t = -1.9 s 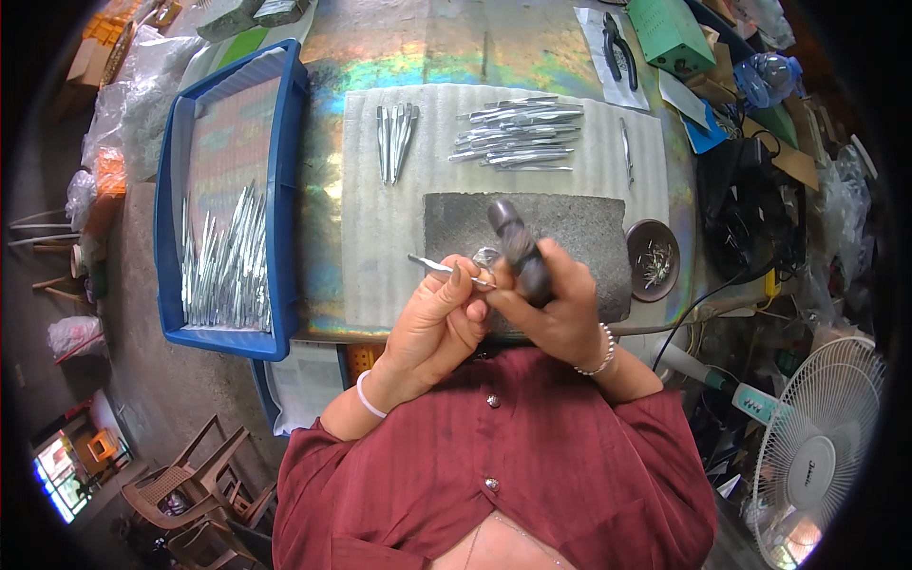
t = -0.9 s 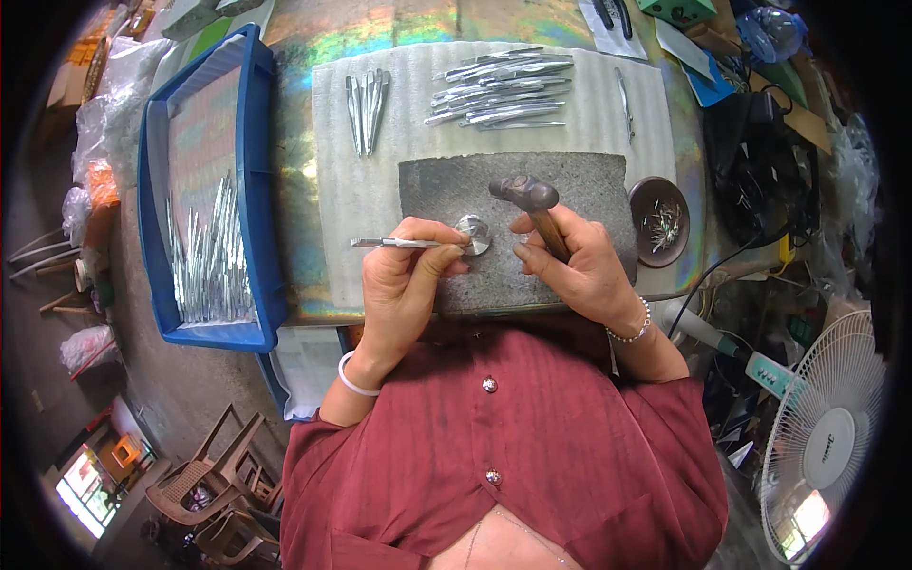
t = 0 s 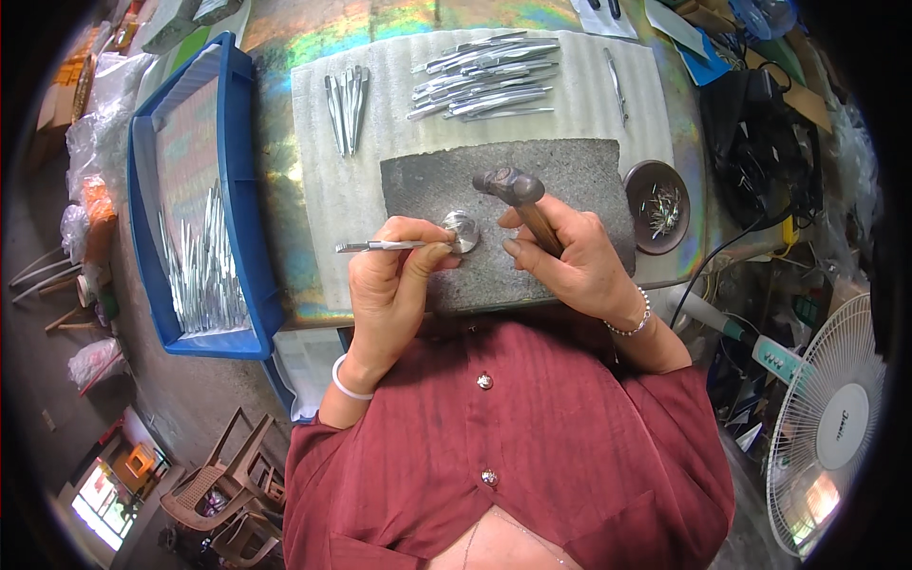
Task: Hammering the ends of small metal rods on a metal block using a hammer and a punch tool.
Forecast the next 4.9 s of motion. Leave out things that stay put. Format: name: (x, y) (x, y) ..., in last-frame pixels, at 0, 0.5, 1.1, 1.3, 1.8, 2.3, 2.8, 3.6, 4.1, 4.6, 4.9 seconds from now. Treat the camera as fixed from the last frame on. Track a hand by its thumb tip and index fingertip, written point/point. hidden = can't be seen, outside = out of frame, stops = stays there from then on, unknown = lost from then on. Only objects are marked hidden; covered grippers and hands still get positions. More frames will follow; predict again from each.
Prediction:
ball-peen hammer with wooden handle: (526, 208) (525, 208) (514, 260) (439, 314) (508, 195) (477, 263) (531, 238) (582, 325) (545, 312) (543, 322) (541, 327)
flat tapered silver metal rod: (395, 245) (398, 247) (484, 270) (474, 269) (450, 267) (437, 280) (436, 264) (416, 261) (406, 258) (413, 237) (421, 231)
left hand: (442, 245)/(445, 238) (442, 246)/(445, 239) (461, 268)/(479, 248) (470, 287)/(475, 252) (446, 256)/(463, 242) (452, 273)/(458, 243) (455, 252)/(464, 243) (450, 248)/(454, 242) (444, 245)/(450, 239) (452, 237)/(453, 233) (449, 236)/(452, 235)
right hand: (513, 248)/(515, 226) (512, 247)/(516, 226) (504, 307)/(494, 264) (471, 330)/(460, 297) (545, 251)/(553, 214) (482, 311)/(462, 249) (534, 266)/(529, 223) (588, 341)/(582, 319) (564, 324)/(563, 308) (452, 312)/(445, 299) (456, 318)/(449, 304)

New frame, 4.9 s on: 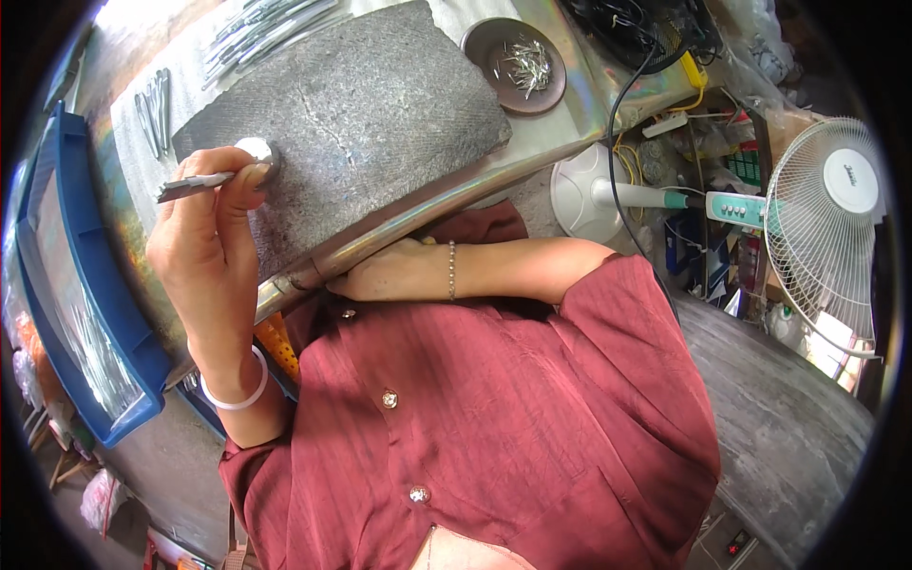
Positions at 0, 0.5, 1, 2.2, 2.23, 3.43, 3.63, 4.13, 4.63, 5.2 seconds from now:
ball-peen hammer with wooden handle: (431, 254) (424, 266) (363, 107) (396, 117) stops
flat tapered silver metal rod: (207, 181) (234, 163) (220, 170) (226, 137) (224, 138) (256, 127) (245, 132) (251, 126) (238, 140) (223, 168)
left hand: (246, 175)/(242, 169) (260, 168)/(250, 167) (256, 170)/(250, 173) (259, 156)/(250, 153) (259, 157)/(249, 154) (250, 161)/(252, 156) (247, 162)/(249, 159) (253, 160)/(248, 159) (254, 166)/(250, 163) (257, 169)/(247, 172)
right hand: (343, 288)/(333, 278) (456, 264)/(436, 251) (389, 133)/(374, 96) (328, 296)/(326, 288) (325, 295)/(322, 287) (295, 283)/(286, 286) (303, 280)/(300, 287) (301, 306)/(298, 296) (309, 304)/(307, 296) (296, 301)/(294, 293)

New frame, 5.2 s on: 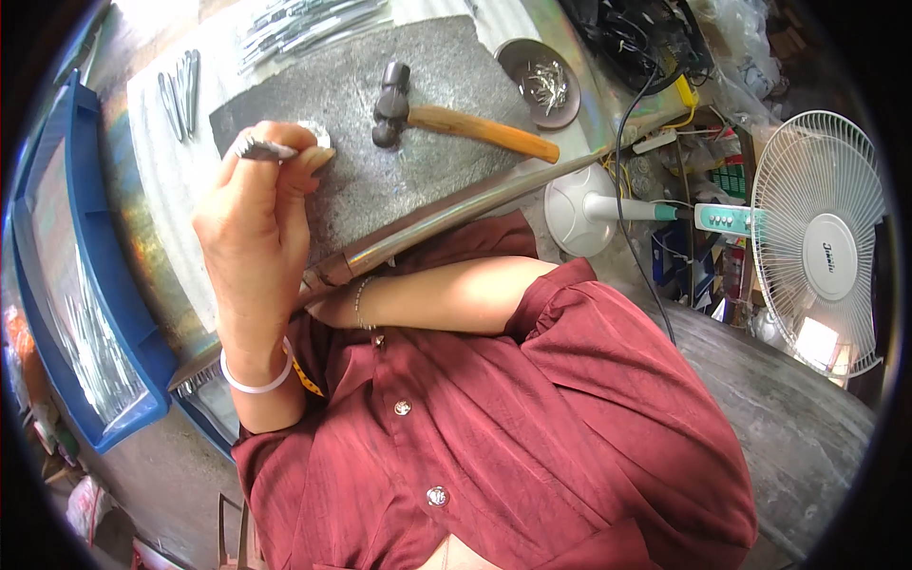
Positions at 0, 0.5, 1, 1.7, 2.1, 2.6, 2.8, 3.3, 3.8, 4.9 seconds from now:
ball-peen hammer with wooden handle: (443, 121) (443, 121) (443, 121) (443, 121) (443, 121) (443, 121) (443, 121) (443, 121) (429, 122) (297, 10)
flat tapered silver metal rod: (272, 150) (269, 161) (284, 164) (254, 169) (224, 179) (213, 190) (213, 187) (245, 188) (322, 167) (340, 167)
left hand: (306, 155)/(300, 155) (305, 161)/(302, 154) (307, 167)/(309, 150) (293, 165)/(299, 156) (282, 164)/(288, 156) (272, 165)/(278, 160) (269, 167)/(276, 162) (287, 175)/(298, 160) (318, 172)/(314, 160) (318, 178)/(319, 156)
right hand: (299, 307)/(296, 300) (289, 323)/(286, 316) (308, 337)/(303, 334) (302, 321)/(296, 319) (314, 290)/(307, 291) (312, 316)/(303, 317) (318, 315)/(309, 316) (381, 358)/(376, 345) (482, 143)/(455, 105) (416, 98)/outside

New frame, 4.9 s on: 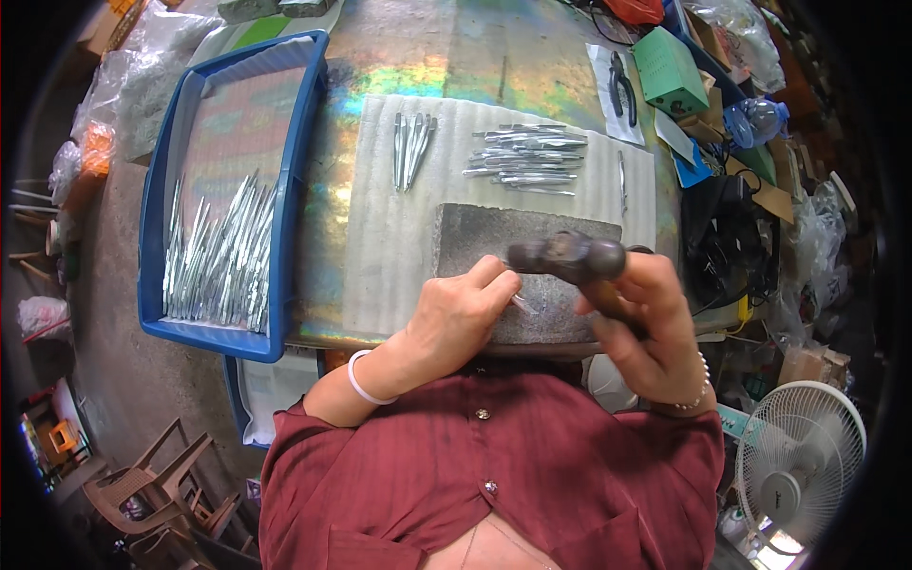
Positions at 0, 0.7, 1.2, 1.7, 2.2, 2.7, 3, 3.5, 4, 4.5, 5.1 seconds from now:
ball-peen hammer with wooden handle: (584, 274) (591, 322) (720, 430) (584, 325) (570, 253) stops
flat tapered silver metal rod: (516, 299) (512, 295) (517, 296) (510, 295) (448, 236) (465, 233) (471, 234) (479, 246) (492, 278) (504, 289) (511, 295)
flat tapered silver metal rod: (623, 184) (623, 184) (623, 184) (623, 184) (623, 184) (623, 184) (626, 173) (656, 212) (535, 313) (520, 291) (535, 282)
left hand: (498, 295)/(509, 287) (502, 296)/(511, 288) (506, 298)/(510, 291) (503, 291)/(509, 288) (455, 237)/(479, 256) (474, 243)/(490, 251) (490, 257)/(493, 247) (498, 272)/(499, 253) (499, 298)/(513, 283) (491, 306)/(498, 283) (501, 313)/(507, 291)
right hand: (594, 326)/(599, 274) (611, 359)/(615, 302) (630, 407)/(622, 363) (631, 390)/(635, 338) (584, 288)/(584, 248) (630, 217)/(634, 201) (625, 180)/(634, 160) (655, 192)/(653, 197) (541, 291)/(526, 301) (523, 287)/(525, 270) (516, 299)/(525, 286)

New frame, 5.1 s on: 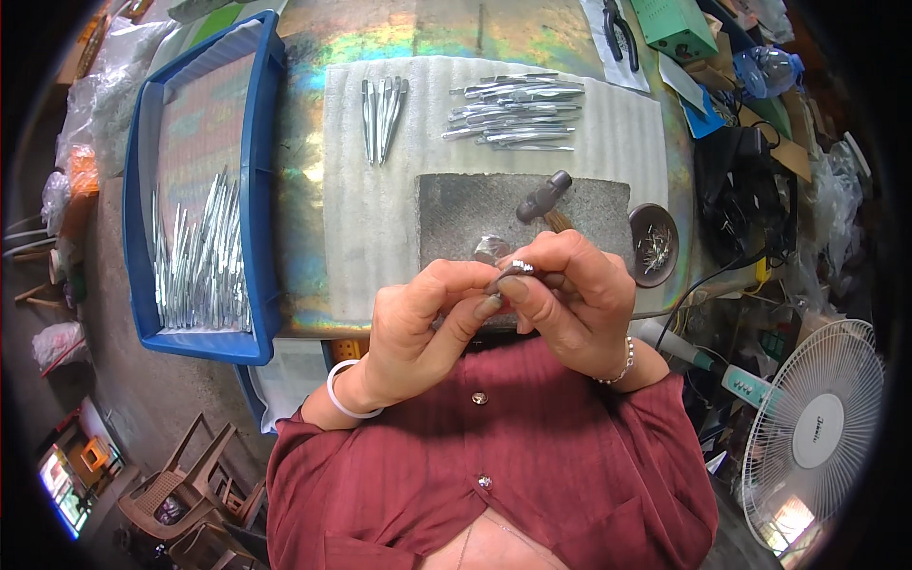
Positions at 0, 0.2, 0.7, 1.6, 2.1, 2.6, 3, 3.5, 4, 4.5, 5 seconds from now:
ball-peen hammer with wooden handle: (556, 219) (556, 219) (556, 219) (556, 219) (556, 219) (556, 219) (556, 219) (556, 219) (571, 225) (581, 233) (584, 240)
flat tapered silver metal rod: (499, 281) (502, 282) (497, 284) (500, 301) (511, 322) (512, 310) (490, 282) (446, 258) (439, 229) (445, 236) (447, 243)
flat tapered silver metal rod: (522, 271) (524, 270) (508, 260) (497, 309) (511, 325) (518, 313) (578, 265) (622, 134) (615, 130) stops
left hand: (490, 302)/(494, 277) (493, 303)/(499, 279) (496, 298)/(491, 291) (509, 260)/(500, 266) (530, 293)/(518, 292) (536, 284)/(519, 285) (493, 280)/(482, 251) (453, 269)/(438, 253) (475, 252)/(472, 241) stops
right hand: (502, 290)/(514, 272) (507, 287)/(512, 266) (509, 265)/(515, 267) (514, 214)/(525, 238) (547, 237)/(551, 262) (546, 230)/(553, 258) (609, 169)/(597, 192) (614, 102)/(624, 97) (584, 257)/(581, 215) (585, 260)/(579, 222) (588, 280)/(577, 236)

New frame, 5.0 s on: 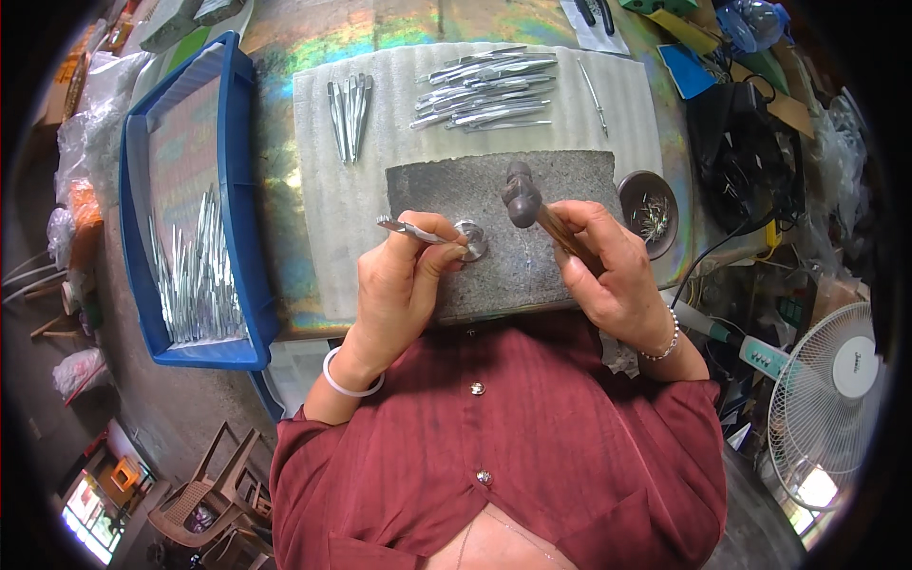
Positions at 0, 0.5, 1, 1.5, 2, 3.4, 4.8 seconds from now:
ball-peen hammer with wooden handle: (546, 218) (537, 222) (532, 226) (529, 275) (553, 265) (559, 203) (551, 201)
flat tapered silver metal rod: (420, 234) (420, 233) (417, 231) (488, 281) (495, 272) (366, 213) (461, 249)
flat tapered silver metal rod: (593, 95) (593, 95) (593, 95) (593, 95) (593, 95) (593, 95) (594, 229)
left hand: (450, 242)/(450, 234) (452, 242)/(451, 236) (453, 241)/(450, 235) (466, 283)/(478, 260) (469, 268)/(481, 253) (398, 225)/(422, 228) (461, 273)/(478, 244)
right hand: (574, 259)/(557, 213) (559, 262)/(542, 217) (551, 259)/(538, 216) (503, 308)/(508, 278) (575, 320)/(574, 243) (587, 238)/(580, 189) (584, 223)/(578, 209)

